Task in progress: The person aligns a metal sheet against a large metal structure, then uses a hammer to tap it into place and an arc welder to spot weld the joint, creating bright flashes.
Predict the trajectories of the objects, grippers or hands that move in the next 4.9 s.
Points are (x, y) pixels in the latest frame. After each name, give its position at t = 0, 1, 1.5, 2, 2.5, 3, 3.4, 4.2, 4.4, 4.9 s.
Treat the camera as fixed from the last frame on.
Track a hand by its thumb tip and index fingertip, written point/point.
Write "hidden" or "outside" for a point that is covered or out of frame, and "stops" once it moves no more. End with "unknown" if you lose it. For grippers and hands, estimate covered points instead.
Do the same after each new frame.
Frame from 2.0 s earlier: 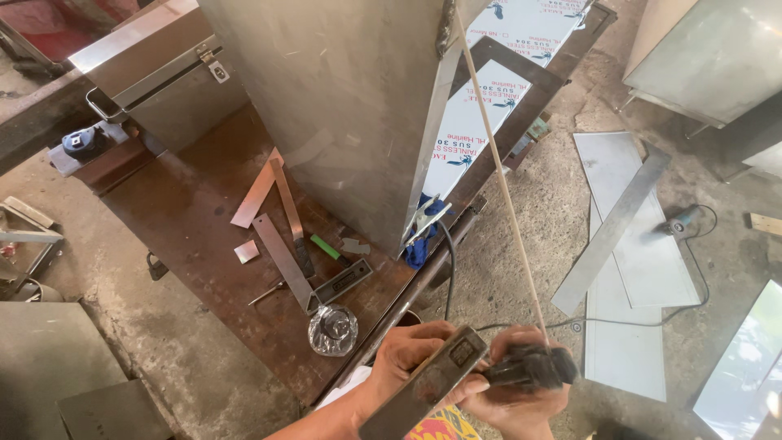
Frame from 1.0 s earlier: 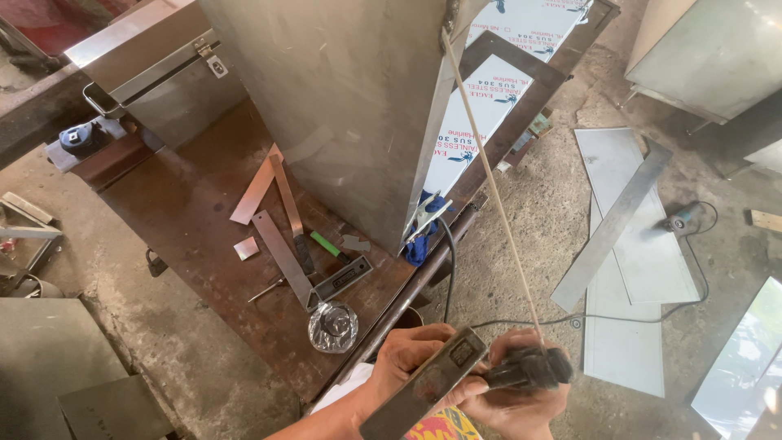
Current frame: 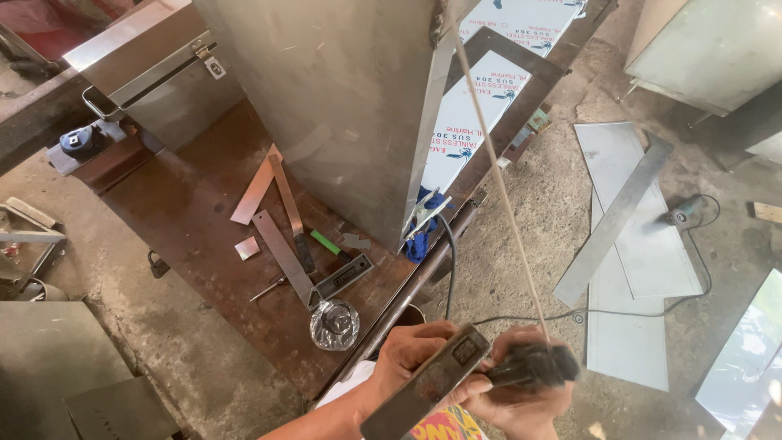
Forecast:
black electrode holder with welding rod: (535, 364) (532, 363) (533, 363) (524, 351) (529, 362) (532, 365) (528, 363) stops
right hand: (464, 371)/(510, 341) (462, 370)/(504, 336) (461, 371)/(503, 336) (460, 368)/(501, 334) (456, 371)/(501, 334) (469, 355)/(519, 338) (459, 367)/(502, 337) (454, 371)/(499, 334) (452, 369)/(499, 340) (453, 357)/(498, 359)

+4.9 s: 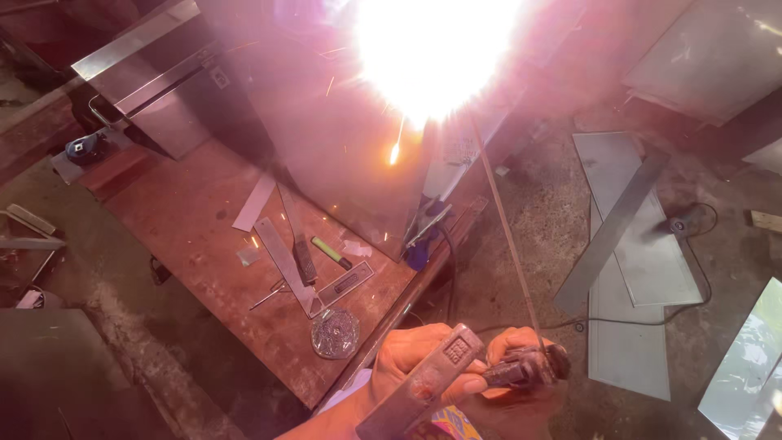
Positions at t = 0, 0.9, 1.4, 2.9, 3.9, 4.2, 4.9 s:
hammer with yellow handle: (420, 383) (417, 381) (419, 386) (401, 202) (411, 79) (441, 77) (447, 85)
black electrode holder with welding rod: (529, 367) (525, 365) (527, 369) (537, 351) (537, 348) (537, 343) (554, 334)
left hand: (480, 391)/(479, 370) (473, 392)/(472, 367) (476, 395)/(474, 369) (396, 248)/(379, 199) (409, 150)/(397, 90) (435, 145)/(417, 94) (457, 158)/(439, 156)
right hand: (454, 361)/(500, 364) (455, 378)/(497, 349) (482, 373)/(495, 345) (464, 361)/(515, 322) (472, 361)/(514, 326) (475, 359)/(510, 324) (496, 356)/(530, 313)

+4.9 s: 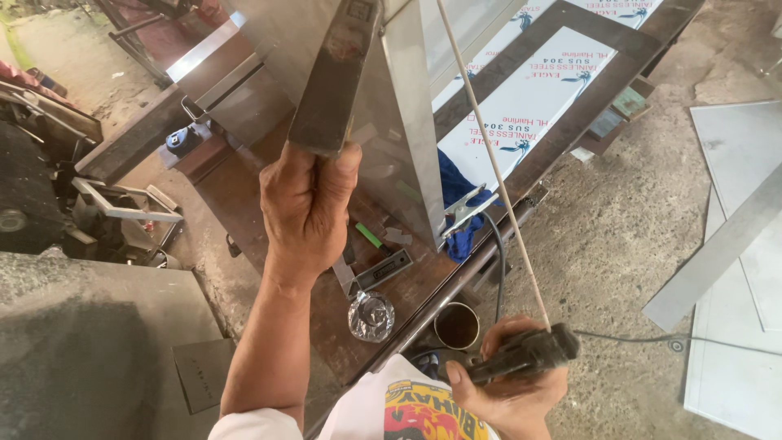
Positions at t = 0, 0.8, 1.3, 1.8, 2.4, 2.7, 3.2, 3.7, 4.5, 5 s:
hammer with yellow handle: (335, 76) (331, 84) (337, 87) (337, 92) (336, 98) (335, 98) (336, 97) (333, 99) (337, 99) (336, 105)
black electrode holder with welding rod: (530, 353) (519, 347) (522, 344) (519, 340) (516, 342) (518, 343) (513, 339) (512, 336) (514, 341) (515, 343)
left hand: (350, 149)/(350, 148) (351, 156)/(355, 140) (356, 157)/(360, 139) (363, 162)/(365, 185) (363, 163)/(365, 184) (366, 164)/(375, 194) (374, 161)/(384, 183) (373, 161)/(382, 165) (374, 163)/(380, 174) (375, 170)/(384, 186)
right hand: (454, 365)/(506, 325) (454, 355)/(493, 328) (454, 352)/(489, 331) (452, 346)/(485, 334) (450, 349)/(484, 333) (452, 348)/(484, 335) (447, 346)/(480, 329) stops

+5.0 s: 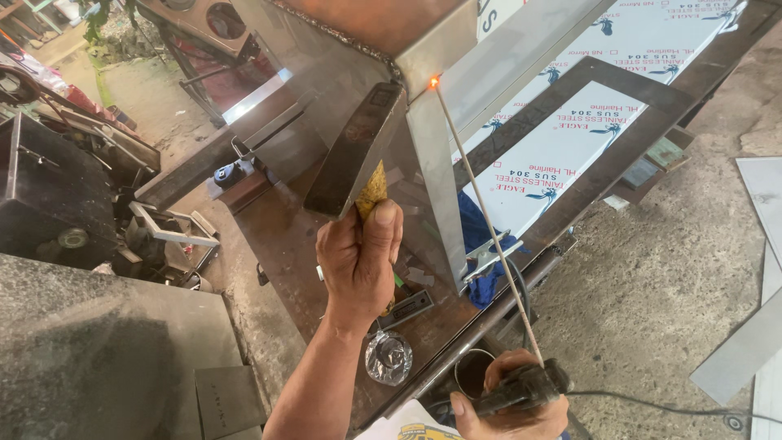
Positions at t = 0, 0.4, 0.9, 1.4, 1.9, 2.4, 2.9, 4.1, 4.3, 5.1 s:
left hand: (386, 209)/(396, 223) (385, 202)/(398, 227) (382, 206)/(394, 205) (383, 207)/(396, 207) (379, 210)/(392, 195) (381, 210)/(393, 187) (381, 210)/(393, 220) (377, 208)/(390, 220) (378, 204)/(388, 215) (386, 215)/(388, 224)

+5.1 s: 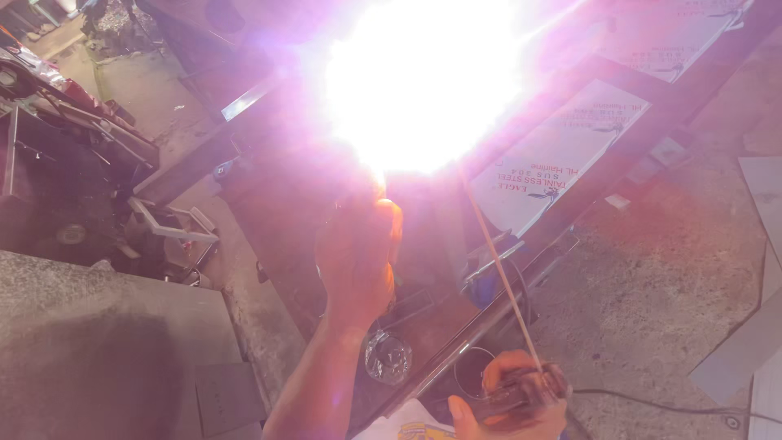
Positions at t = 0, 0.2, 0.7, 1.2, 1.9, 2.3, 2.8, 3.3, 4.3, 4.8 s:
hammer with yellow handle: (348, 154) (345, 152) (347, 154) (333, 156) (351, 176) (352, 179) (350, 180) (350, 187) (359, 191) (358, 192)
left hand: (390, 213)/(391, 222) (381, 204)/(393, 204) (381, 210)/(392, 188) (361, 204)/(376, 201) (379, 226)/(392, 206) (379, 225)/(387, 195) (378, 227)/(388, 205) (380, 235)/(389, 221) stops

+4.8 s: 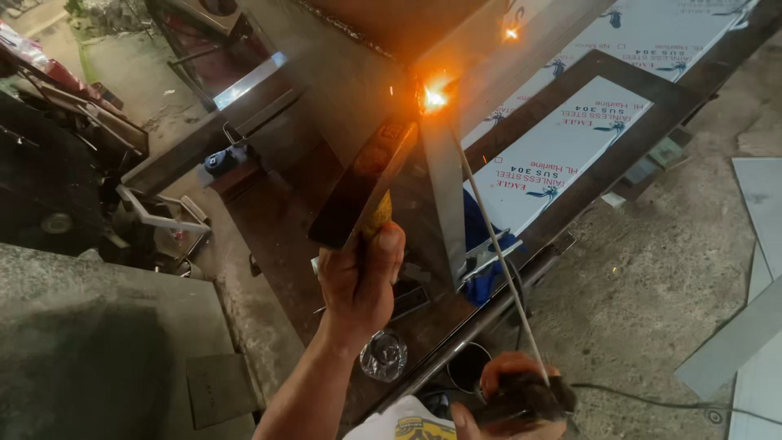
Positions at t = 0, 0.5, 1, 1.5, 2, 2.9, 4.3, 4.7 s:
left hand: (386, 231)/(397, 218) (388, 229)/(399, 219) (389, 226)/(399, 236) (388, 230)/(399, 230) (392, 235)/(396, 226) (394, 231)/(400, 237) (389, 232)/(401, 228) (391, 233)/(399, 227)
right hand: (457, 395)/(501, 357) (457, 395)/(505, 357) (453, 393)/(496, 367) (457, 394)/(503, 358) (454, 398)/(494, 376) (452, 396)/(492, 375) (453, 393)/(500, 358) (453, 398)/(500, 360)

